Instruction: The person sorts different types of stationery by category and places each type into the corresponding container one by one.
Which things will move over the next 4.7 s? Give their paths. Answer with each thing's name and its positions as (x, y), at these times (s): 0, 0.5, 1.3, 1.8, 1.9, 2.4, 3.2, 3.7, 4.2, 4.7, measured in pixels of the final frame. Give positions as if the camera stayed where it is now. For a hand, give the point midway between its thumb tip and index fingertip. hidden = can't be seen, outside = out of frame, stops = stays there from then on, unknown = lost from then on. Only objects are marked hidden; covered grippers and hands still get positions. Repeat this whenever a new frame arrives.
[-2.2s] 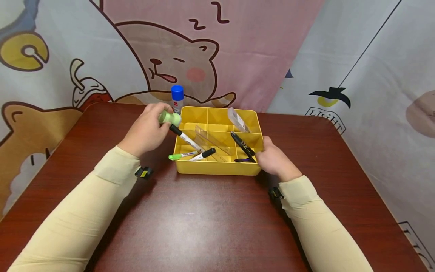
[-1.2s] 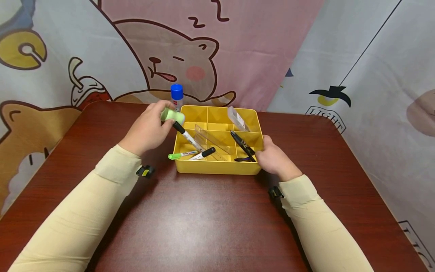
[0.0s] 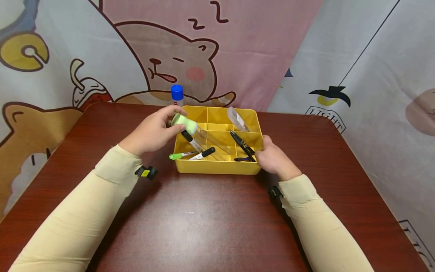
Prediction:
light green glue stick: (185, 124) (186, 124) (186, 120) (189, 119) (190, 119) (191, 123) (194, 123) stops
left hand: (188, 121) (188, 119) (190, 116) (194, 117) (194, 117) (197, 123) (202, 123) stops

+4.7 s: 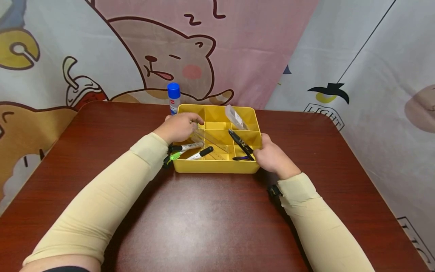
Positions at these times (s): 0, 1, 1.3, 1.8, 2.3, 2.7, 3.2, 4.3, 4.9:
left hand: (201, 124) (202, 124) (198, 123) (183, 121) (175, 124) (170, 130) (166, 135) (167, 105) (182, 88)

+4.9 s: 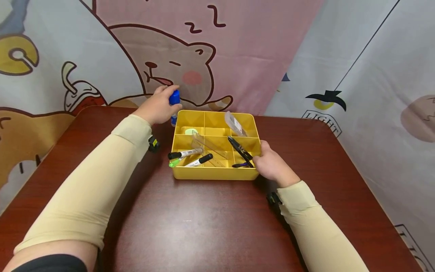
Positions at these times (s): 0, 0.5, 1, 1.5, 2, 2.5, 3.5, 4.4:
clear glue bottle with blue cap: (175, 106) (173, 107) (170, 98) (183, 90) (202, 101) (210, 115) (213, 126) (212, 128)
left hand: (182, 94) (180, 97) (172, 88) (183, 81) (202, 92) (212, 105) (215, 121) (215, 121)

